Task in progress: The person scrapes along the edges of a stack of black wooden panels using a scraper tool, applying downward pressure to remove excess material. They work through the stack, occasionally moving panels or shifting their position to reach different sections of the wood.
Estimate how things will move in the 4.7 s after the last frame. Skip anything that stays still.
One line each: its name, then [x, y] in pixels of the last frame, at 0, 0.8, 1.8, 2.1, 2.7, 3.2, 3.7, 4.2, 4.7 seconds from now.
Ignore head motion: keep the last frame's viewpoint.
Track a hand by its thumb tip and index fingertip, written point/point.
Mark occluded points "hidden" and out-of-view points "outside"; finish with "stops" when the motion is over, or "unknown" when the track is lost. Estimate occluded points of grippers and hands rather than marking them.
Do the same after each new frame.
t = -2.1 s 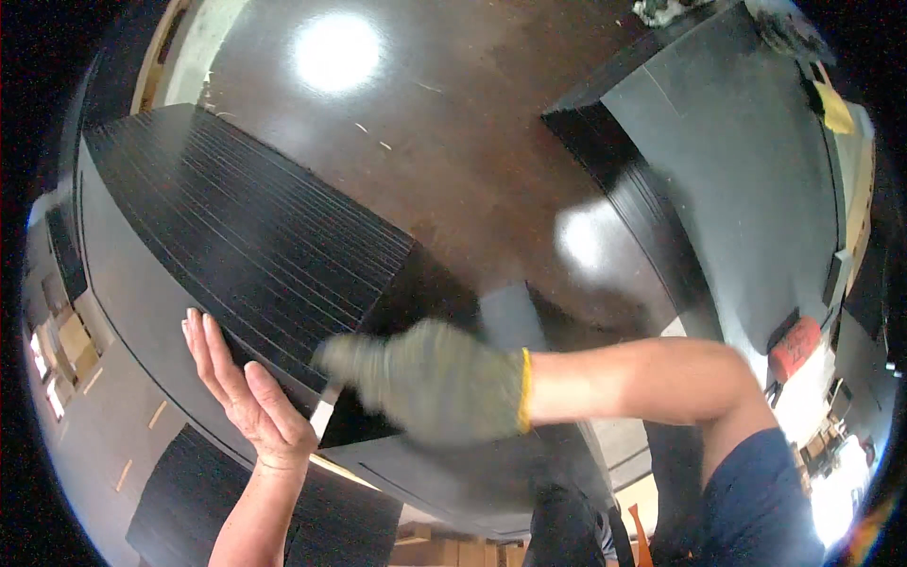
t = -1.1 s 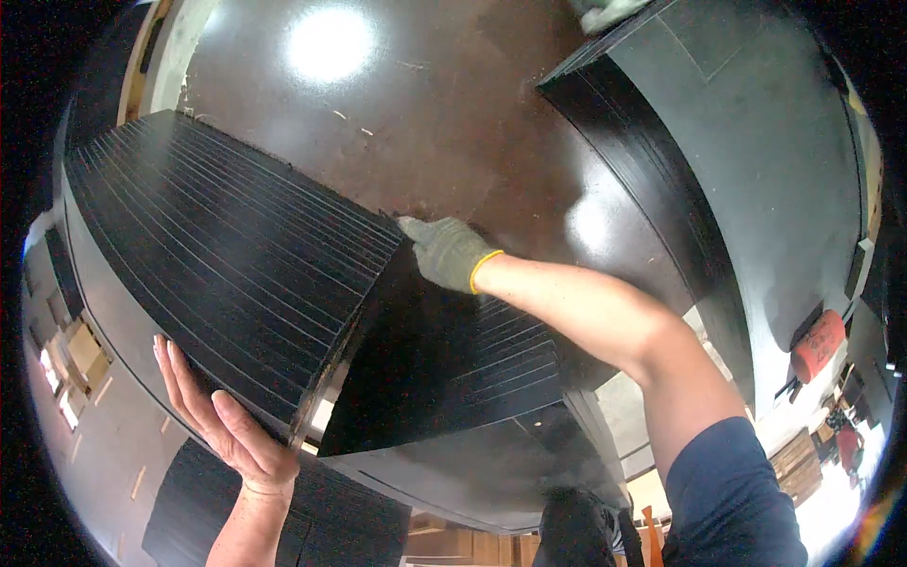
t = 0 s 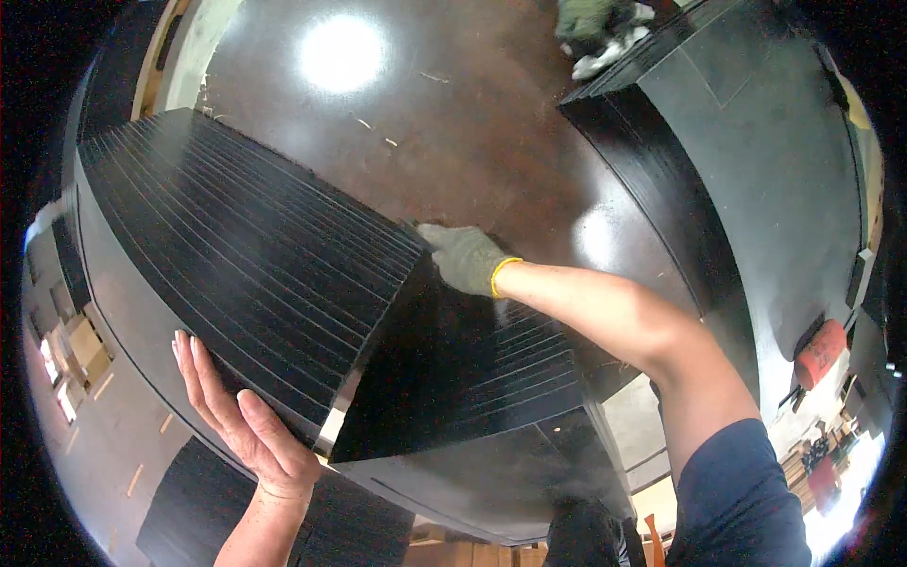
dark metal scraper blade: [412, 232] [385, 266] [423, 228] [414, 272] [395, 279] [412, 223] [423, 228] [398, 264] [341, 309]
right hand: [431, 249]/[423, 232] [395, 357]/[382, 322] [445, 257]/[440, 237] [435, 280]/[418, 254] [421, 282]/[405, 257] [428, 257]/[420, 237] [437, 262]/[438, 248] [418, 311]/[410, 284] [381, 386]/[368, 363]

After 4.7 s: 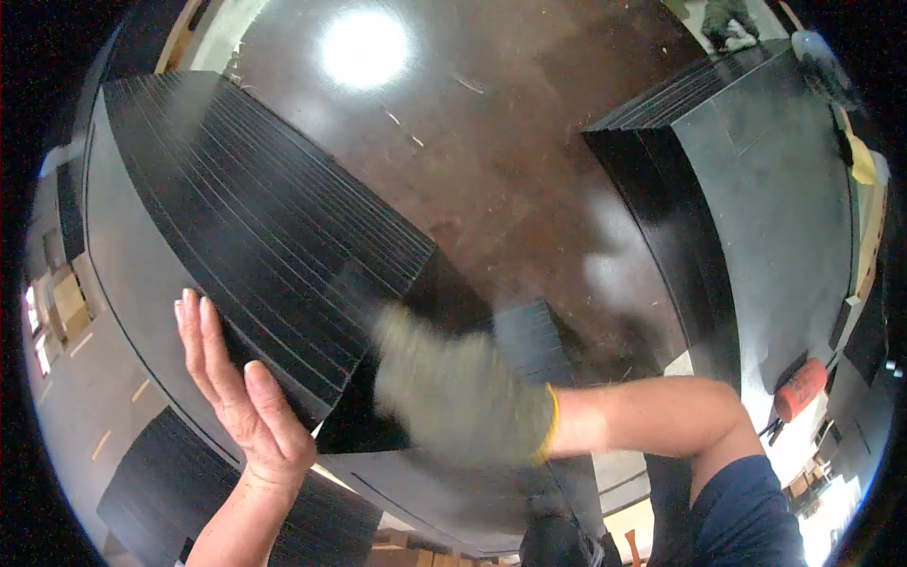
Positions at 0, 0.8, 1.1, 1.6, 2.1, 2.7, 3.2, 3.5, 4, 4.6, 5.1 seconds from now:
dark metal scraper blade: [357, 295] hidden hidden hidden hidden hidden hidden hidden hidden [696, 268] [541, 243]
left hand: [248, 367]/[200, 300] [263, 355]/[223, 298] [275, 343]/[231, 290] [411, 286]/[414, 249] [403, 306]/[409, 266] [392, 327]/[390, 277] [420, 276]/[425, 244] [411, 292]/[418, 253] [364, 372]/[368, 325] [371, 355]/[366, 345] [377, 355]/[372, 347]
right hand: [388, 377]/[377, 352] [690, 304]/[687, 278] [698, 277]/[709, 271] [698, 274]/[708, 240] [691, 277]/[697, 244] [704, 270]/[710, 255] [705, 278]/[706, 263] [704, 276]/[708, 256] [695, 276]/[697, 255] [690, 377]/[692, 362] [698, 301]/[689, 279]

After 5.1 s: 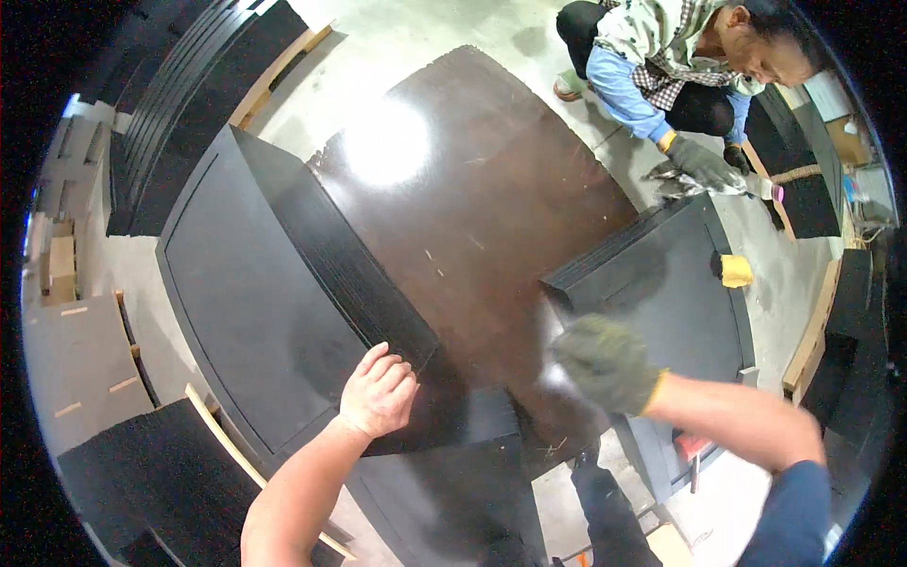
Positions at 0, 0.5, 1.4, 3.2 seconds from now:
dark metal scraper blade: [505, 344] [445, 334] [402, 387] [434, 332]
left hand: [413, 385]/[414, 379] [408, 392]/[411, 387] [329, 360]/[315, 334] [331, 359]/[333, 333]
right hand: [566, 363]/[560, 354] [450, 349]/[450, 345] [429, 391]/[427, 379] [447, 353]/[443, 338]

